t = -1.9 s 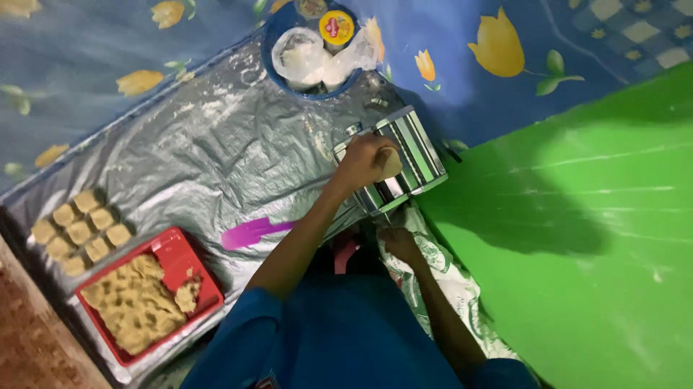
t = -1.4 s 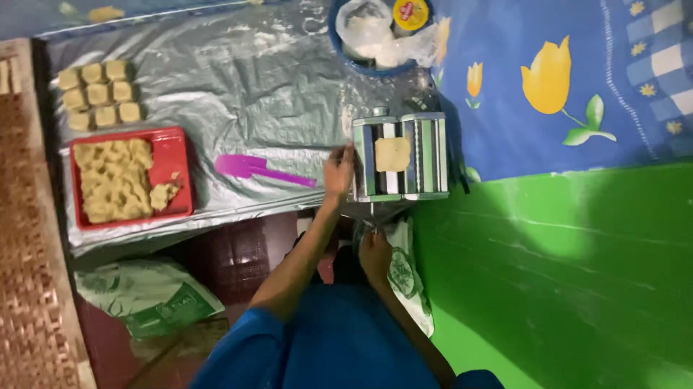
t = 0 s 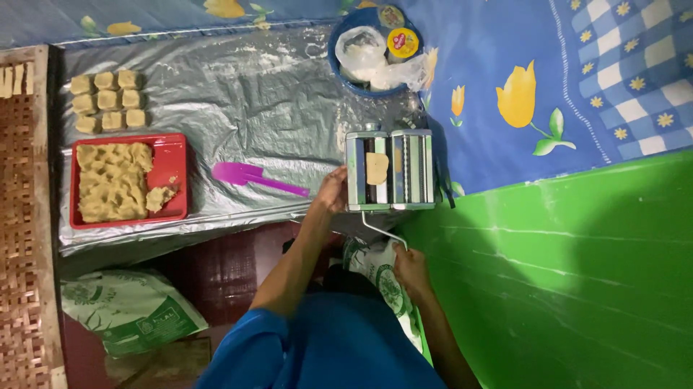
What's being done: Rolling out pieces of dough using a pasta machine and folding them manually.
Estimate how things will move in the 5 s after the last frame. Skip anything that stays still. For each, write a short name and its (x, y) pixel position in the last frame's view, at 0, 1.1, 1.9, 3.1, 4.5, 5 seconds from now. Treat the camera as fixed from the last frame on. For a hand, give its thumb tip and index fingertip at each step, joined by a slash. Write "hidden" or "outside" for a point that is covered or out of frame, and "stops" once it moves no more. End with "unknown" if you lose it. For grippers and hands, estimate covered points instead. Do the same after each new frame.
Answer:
flat piece of dough: (377, 169) (340, 167) (331, 167) (300, 165) (257, 180) (259, 184)
pasta machine crank with orange handle: (398, 239) (324, 239) (389, 228) (325, 242) (249, 285) (249, 285)
left hand: (349, 169)/(357, 164) (326, 162)/(331, 164) (313, 163)/(319, 163) (292, 161)/(298, 157) (250, 191)/(264, 179) (253, 194)/(266, 179)
right hand: (394, 244)/(401, 261) (312, 246)/(320, 264) (389, 232)/(392, 251) (320, 250)/(318, 254) (252, 184)/(259, 163) (253, 199)/(262, 164)

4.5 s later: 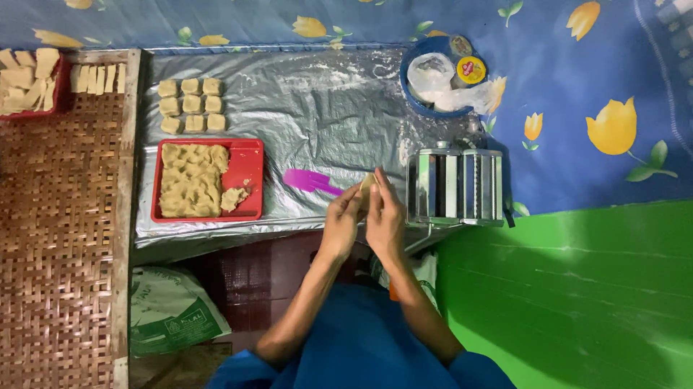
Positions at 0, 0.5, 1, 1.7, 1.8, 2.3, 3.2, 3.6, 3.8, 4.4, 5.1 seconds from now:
flat piece of dough: (367, 186) (372, 189) (385, 194) (388, 202) (389, 202) (395, 199) (384, 193) (386, 190) (385, 189) (397, 207) (393, 203)
left hand: (357, 196)/(366, 186) (364, 198)/(375, 186) (377, 193)/(379, 184) (383, 200)/(370, 189) (381, 199)/(369, 189) (389, 197)/(375, 182) (386, 197)/(389, 191) (387, 197)/(393, 191) (381, 193)/(391, 195) (400, 205)/(404, 202) (396, 209)/(399, 202)
right hand: (374, 188)/(377, 170) (369, 203)/(384, 172) (418, 196)/(410, 190) (402, 200)/(400, 188) (400, 200)/(396, 192) (403, 196)/(396, 187) (399, 202)/(402, 189) (395, 210)/(396, 191) (394, 211)/(394, 196) (405, 199)/(399, 190) (396, 200)/(392, 193)

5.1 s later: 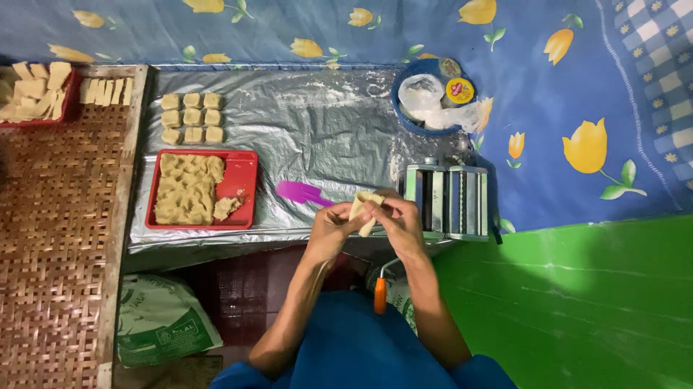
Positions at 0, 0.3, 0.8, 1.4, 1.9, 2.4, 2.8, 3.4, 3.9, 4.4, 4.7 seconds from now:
flat piece of dough: (366, 210) (365, 203) (369, 208) (362, 210) (351, 200) (347, 203) (326, 203) (289, 189) (271, 181) (278, 178) (299, 173)
left hand: (368, 215)/(371, 209) (368, 216)/(367, 206) (365, 214)/(369, 208) (358, 208)/(363, 207) (347, 201)/(352, 199) (343, 202)/(346, 203) (328, 200)/(332, 198) (296, 189)/(299, 189) (277, 176)/(281, 176) (284, 173)/(289, 176) (278, 185)/(281, 175)
right hand: (370, 207)/(366, 200) (372, 198)/(368, 196) (372, 201)/(371, 203) (372, 197)/(368, 196) (363, 208)/(362, 196) (354, 207)/(353, 209) (335, 206)/(339, 212) (293, 203)/(297, 207) (270, 200)/(272, 201) (275, 199)/(276, 197) (297, 185)/(297, 180)

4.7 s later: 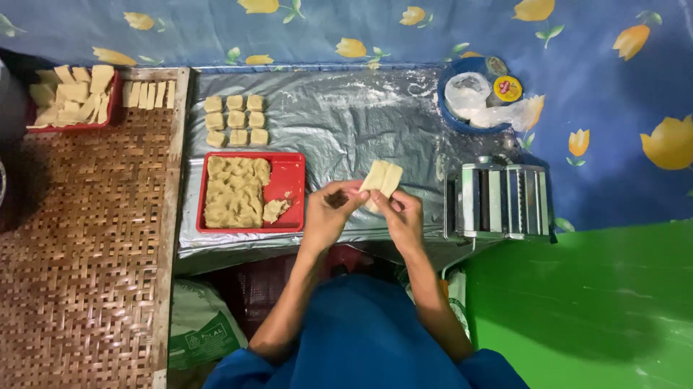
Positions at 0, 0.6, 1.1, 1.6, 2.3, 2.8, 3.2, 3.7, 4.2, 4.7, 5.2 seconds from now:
flat piece of dough: (380, 183) (379, 188) (373, 191) (371, 194) (359, 204) stops
left hand: (364, 195)/(363, 185) (356, 201)/(357, 191) (351, 198)/(353, 196) (350, 199)/(355, 197) (368, 212)/(366, 205) (365, 211)/(366, 212) (363, 210)/(366, 212) (357, 203)/(357, 197) (354, 203)/(357, 201) (361, 211)/(358, 203) (358, 209)/(353, 199)
right hand: (375, 195)/(372, 189) (383, 182)/(380, 176) (378, 179)/(372, 173) (378, 178)/(372, 169) (368, 188)/(359, 183) (369, 195)/(357, 193) (366, 196)/(360, 194) (363, 192)/(354, 191) (367, 189)/(356, 185) (366, 198)/(364, 189) (367, 205)/(368, 202)

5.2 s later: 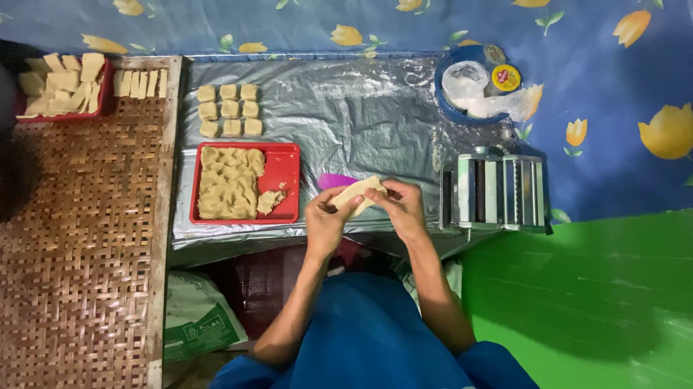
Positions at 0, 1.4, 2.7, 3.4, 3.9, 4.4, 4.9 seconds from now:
flat piece of dough: (358, 196) (357, 199) (364, 202) (363, 187) (420, 205) (458, 210) (472, 219)
left hand: (359, 199)/(354, 188) (354, 196)/(356, 186) (358, 193)/(363, 189) (358, 193)/(363, 178) (394, 198)/(403, 199) (445, 199)/(441, 199) (468, 210)/(468, 209)
right hand: (368, 195)/(369, 191) (372, 190)/(371, 175) (389, 183)/(379, 174) (386, 185)/(376, 183) (444, 201)/(434, 192) (468, 206)/(471, 205) (474, 215)/(472, 205)

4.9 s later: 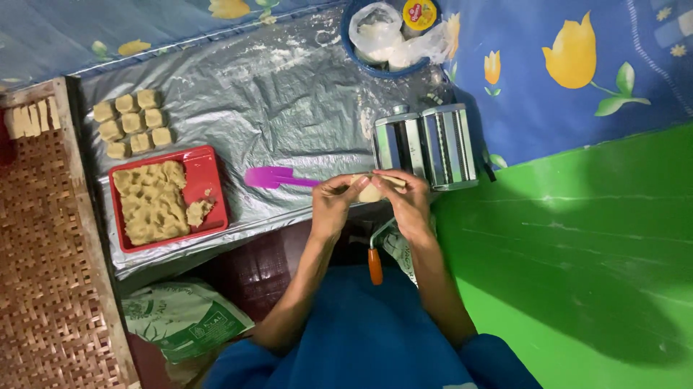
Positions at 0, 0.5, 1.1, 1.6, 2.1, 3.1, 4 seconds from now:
flat piece of dough: (374, 188) (379, 182) (378, 169) (383, 170) (389, 164) (415, 146) (411, 149)
left hand: (364, 181)/(367, 178) (367, 175)/(372, 176) (372, 168)/(371, 159) (383, 171)/(371, 144) (381, 164)/(384, 159) (379, 150)/(383, 137) (418, 139)/(421, 139)
right hand: (376, 183)/(375, 172) (381, 172)/(380, 165) (390, 166)/(388, 163) (404, 163)/(401, 164) (411, 155)/(406, 156) (419, 141)/(423, 135) (377, 245)/(379, 240)

